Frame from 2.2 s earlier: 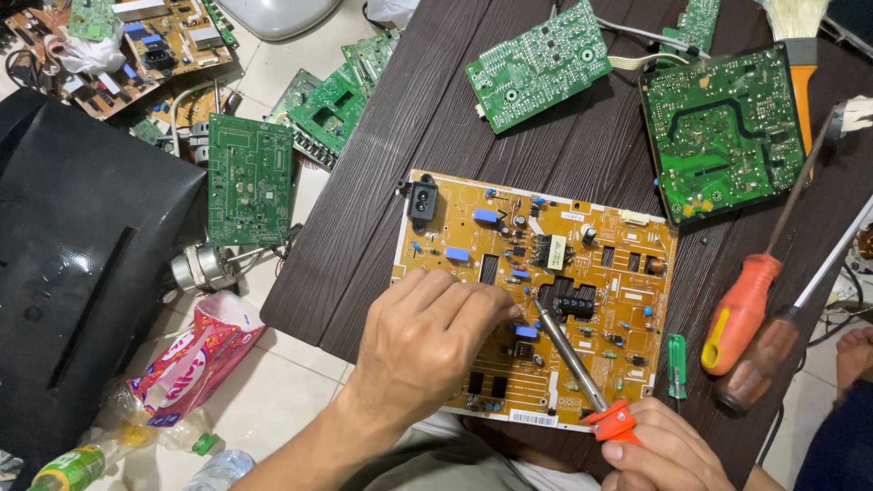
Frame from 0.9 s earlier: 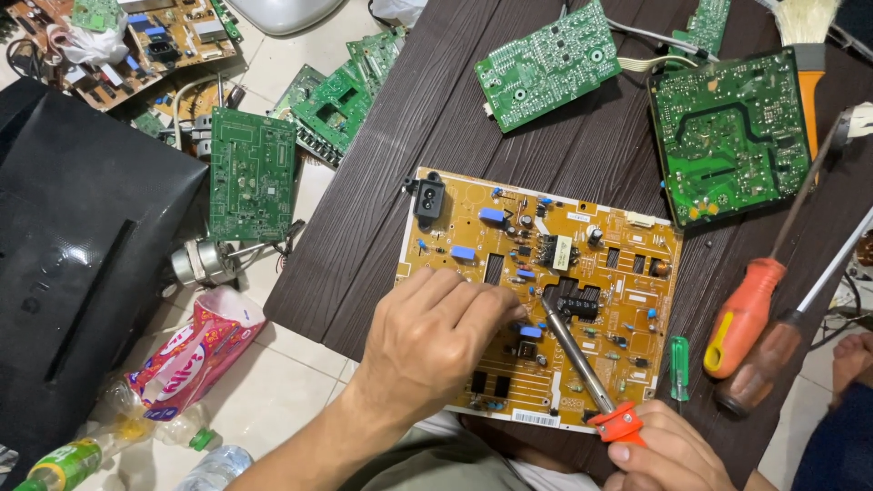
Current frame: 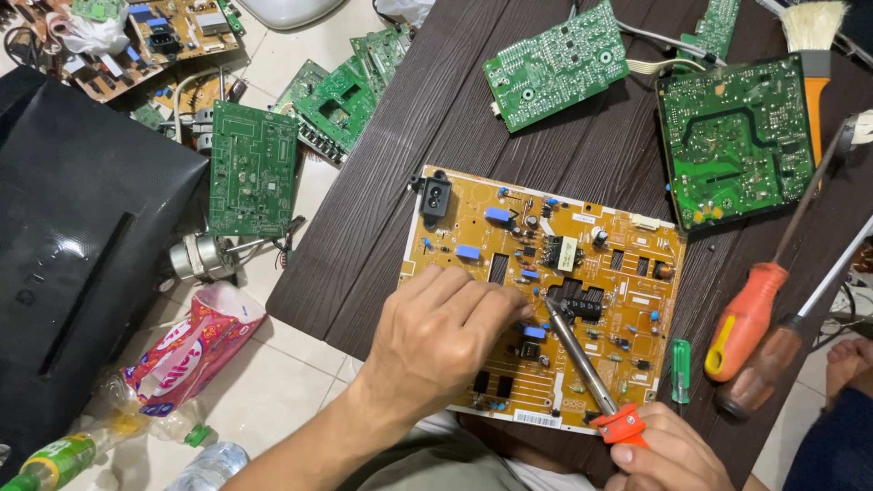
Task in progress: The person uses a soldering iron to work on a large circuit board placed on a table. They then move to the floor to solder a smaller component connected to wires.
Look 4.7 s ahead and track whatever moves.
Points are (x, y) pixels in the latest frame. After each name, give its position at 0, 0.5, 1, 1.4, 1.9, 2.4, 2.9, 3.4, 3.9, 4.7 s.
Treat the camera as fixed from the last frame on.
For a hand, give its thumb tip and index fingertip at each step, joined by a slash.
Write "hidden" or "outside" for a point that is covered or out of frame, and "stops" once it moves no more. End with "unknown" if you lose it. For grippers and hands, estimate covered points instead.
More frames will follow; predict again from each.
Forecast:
orange-handled soldering iron: (617, 420) (618, 421) (619, 423) (620, 421) (621, 418) (627, 416) (621, 420) (633, 419) (673, 423) (627, 417)
left hand: (533, 297)/(509, 306) (531, 295)/(513, 302) (529, 290)/(516, 296) (525, 294)/(513, 304) (458, 296)/(497, 280) (469, 291)/(473, 292) (458, 285)/(469, 292) (446, 289)/(460, 296) stops
right hand: (607, 471)/(623, 445) (607, 474)/(623, 447) (605, 477)/(623, 447) (608, 474)/(626, 446) (609, 475)/(627, 442) (622, 463)/(616, 427) (625, 467)/(617, 449) (630, 468)/(626, 444) (673, 476)/(670, 438) (641, 463)/(624, 445)

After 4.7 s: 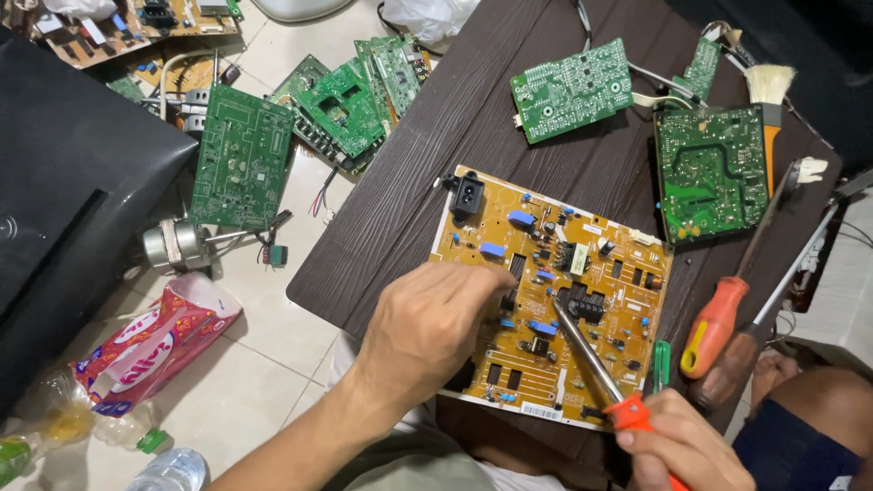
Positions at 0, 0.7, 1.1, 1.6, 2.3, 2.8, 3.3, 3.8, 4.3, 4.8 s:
orange-handled soldering iron: (625, 409) (728, 427) (700, 478) outside outside outside outside (682, 470) outside outside
short piece of solder wire: (525, 289) (513, 284) (513, 273) (518, 289) (512, 287) hidden hidden hidden hidden hidden
left hand: (489, 281)/(502, 288) (511, 293)/(518, 282) (515, 301)/(518, 291) (519, 310)/(516, 305) (513, 309)/(512, 304) (501, 299)/(500, 295) (471, 279)/(477, 274) (466, 292)/(469, 278) (572, 407)/(576, 404) (629, 454)/(622, 451)
right hand: (640, 448)/(621, 435) (800, 452)/(761, 453) outside/(724, 490) outside outside outside outside outside/(696, 486) outside outside

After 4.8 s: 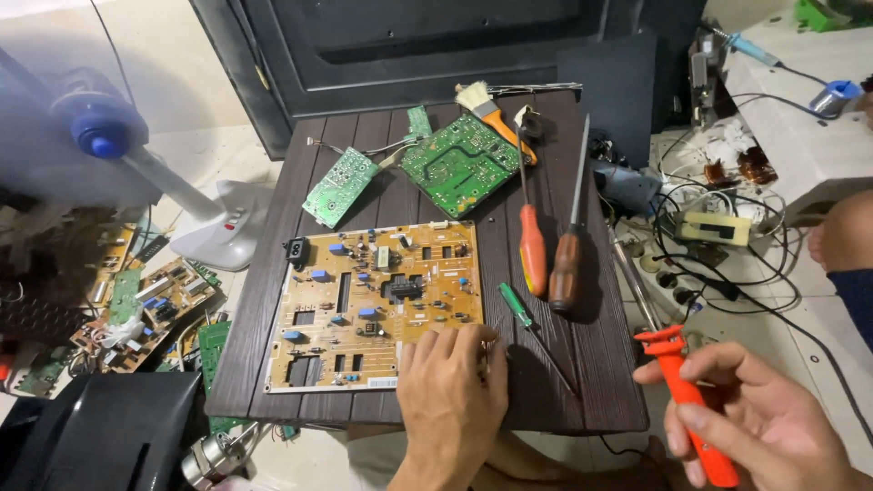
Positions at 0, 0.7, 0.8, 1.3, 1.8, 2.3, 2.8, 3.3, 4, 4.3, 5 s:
orange-handled soldering iron: (663, 346) (522, 402) (519, 401) (488, 391) (480, 387) (597, 456) (679, 447) (649, 413) stops
small green screwdriver: (529, 326) (529, 326) (529, 326) (529, 326) (601, 348) outside outside (750, 397) (729, 395) (727, 394) (715, 393)
left hand: (496, 343)/(490, 344) (545, 442)/(552, 417) (537, 446)/(546, 421) (492, 423)/(506, 403) (484, 420)/(496, 400) (589, 483)/(605, 462) (660, 477)/(674, 447) (643, 417)/(657, 434) stops
right hand: (688, 416)/(687, 386) (567, 462)/(591, 472) (558, 464)/(578, 446) (528, 329)/(530, 316) (598, 376)/(602, 353) outside outside (744, 389)/(739, 393) (720, 385)/(719, 385) (720, 385)/(719, 385) (755, 409)/(730, 390)

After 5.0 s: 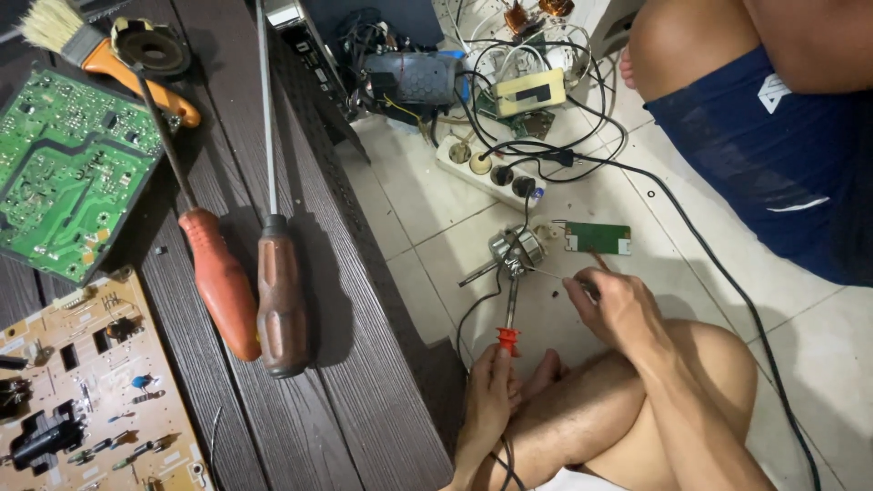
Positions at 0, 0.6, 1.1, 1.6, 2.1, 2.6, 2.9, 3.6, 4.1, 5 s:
left hand: (505, 348)/(522, 358) (518, 351)/(531, 345) (522, 356)/(532, 362) (520, 355)/(529, 370) (516, 352)/(525, 371) (495, 345)/(525, 354) (496, 347)/(524, 357) (501, 350)/(524, 358) (499, 349)/(523, 357) (513, 353)/(522, 349)
right hand: (604, 288)/(580, 277) (597, 288)/(583, 275) (574, 289)/(576, 283) (573, 289)/(574, 281) (578, 282)/(580, 281) (578, 289)/(585, 282) (567, 299)/(576, 291) stops

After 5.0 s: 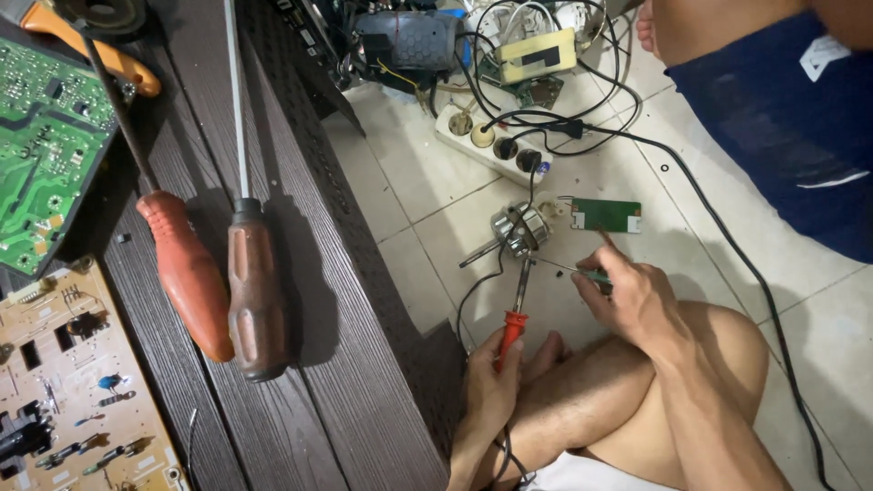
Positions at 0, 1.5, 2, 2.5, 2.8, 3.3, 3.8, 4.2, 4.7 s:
left hand: (519, 340)/(528, 335) (511, 343)/(516, 340) (511, 342)/(515, 345) (511, 333)/(521, 347) (512, 331)/(521, 345) (512, 331)/(523, 343) (512, 332)/(521, 349) (515, 333)/(522, 343) (509, 320)/(527, 327)

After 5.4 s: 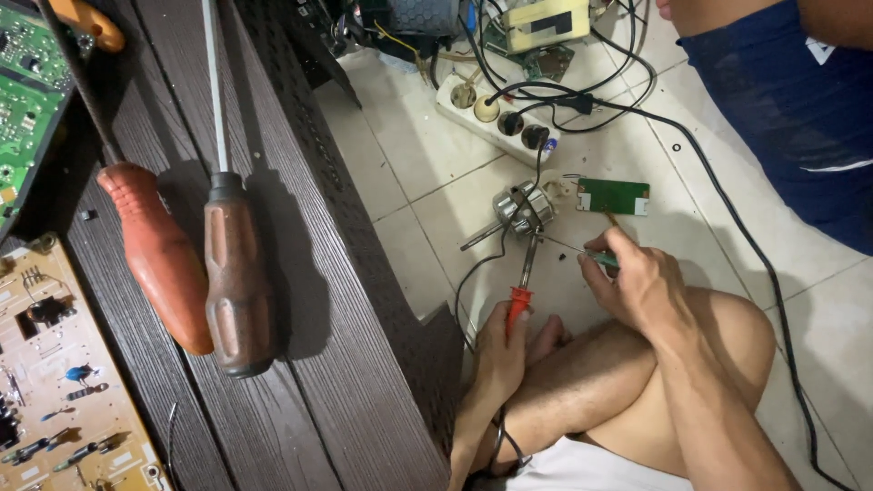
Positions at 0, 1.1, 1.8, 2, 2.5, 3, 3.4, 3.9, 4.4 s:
left hand: (521, 311)/(529, 311) (530, 317)/(523, 306) (518, 307)/(535, 311) (517, 310)/(537, 314) (515, 303)/(540, 323) (507, 304)/(538, 315) (514, 302)/(526, 323) (511, 301)/(536, 315) (507, 299)/(535, 318)

